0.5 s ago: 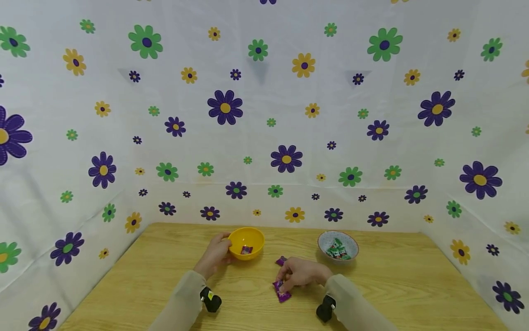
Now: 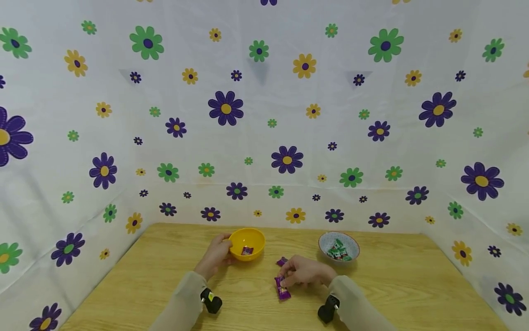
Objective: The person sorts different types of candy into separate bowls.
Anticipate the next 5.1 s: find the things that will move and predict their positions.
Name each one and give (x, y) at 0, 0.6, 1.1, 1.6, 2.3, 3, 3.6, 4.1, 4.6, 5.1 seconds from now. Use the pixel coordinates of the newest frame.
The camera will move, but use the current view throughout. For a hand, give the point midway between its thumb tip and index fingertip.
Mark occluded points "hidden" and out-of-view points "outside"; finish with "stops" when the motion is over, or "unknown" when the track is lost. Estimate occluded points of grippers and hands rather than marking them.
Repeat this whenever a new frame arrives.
purple wrapped candy: (282, 288) (275, 272) (264, 253) (256, 248) (241, 248) stops
right hand: (271, 276) (266, 260) (258, 242) (251, 236) (256, 233) (270, 245) (273, 253) stops

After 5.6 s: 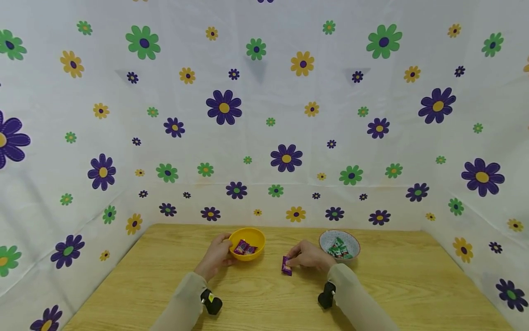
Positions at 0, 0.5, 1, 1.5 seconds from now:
purple wrapped candy: (287, 266) (285, 262) (277, 254) (264, 243)
right hand: (277, 256) (276, 252) (269, 246) (258, 236)

